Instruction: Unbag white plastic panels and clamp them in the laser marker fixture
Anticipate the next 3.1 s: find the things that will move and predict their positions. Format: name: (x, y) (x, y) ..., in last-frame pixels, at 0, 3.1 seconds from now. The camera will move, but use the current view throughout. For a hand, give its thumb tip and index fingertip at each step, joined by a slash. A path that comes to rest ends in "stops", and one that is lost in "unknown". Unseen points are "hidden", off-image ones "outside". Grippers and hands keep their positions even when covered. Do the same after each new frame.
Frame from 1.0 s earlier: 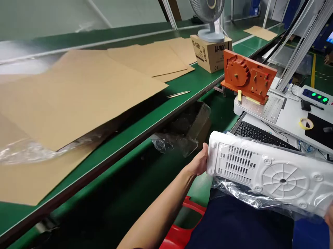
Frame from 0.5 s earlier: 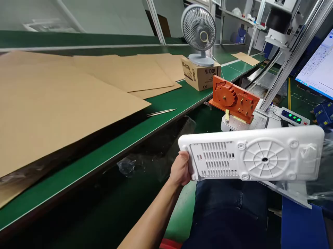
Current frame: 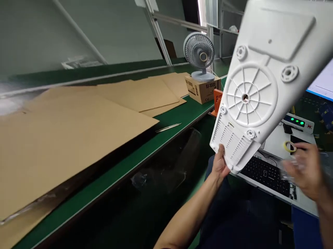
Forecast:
white plastic vented panel: (260, 83) (244, 137)
left hand: (220, 143)/(228, 137) (203, 127)/(196, 126)

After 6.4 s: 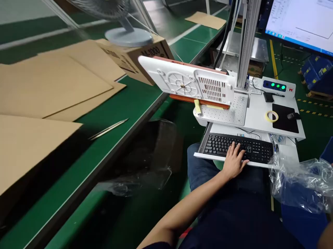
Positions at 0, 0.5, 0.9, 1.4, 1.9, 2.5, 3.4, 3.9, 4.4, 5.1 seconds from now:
clear plastic bag: hidden (296, 174) (256, 166) (231, 155) (242, 144) (240, 144) (242, 129) (229, 112) (227, 105) (226, 106)
left hand: (248, 161)/(245, 151) (267, 172)/(265, 153) unknown

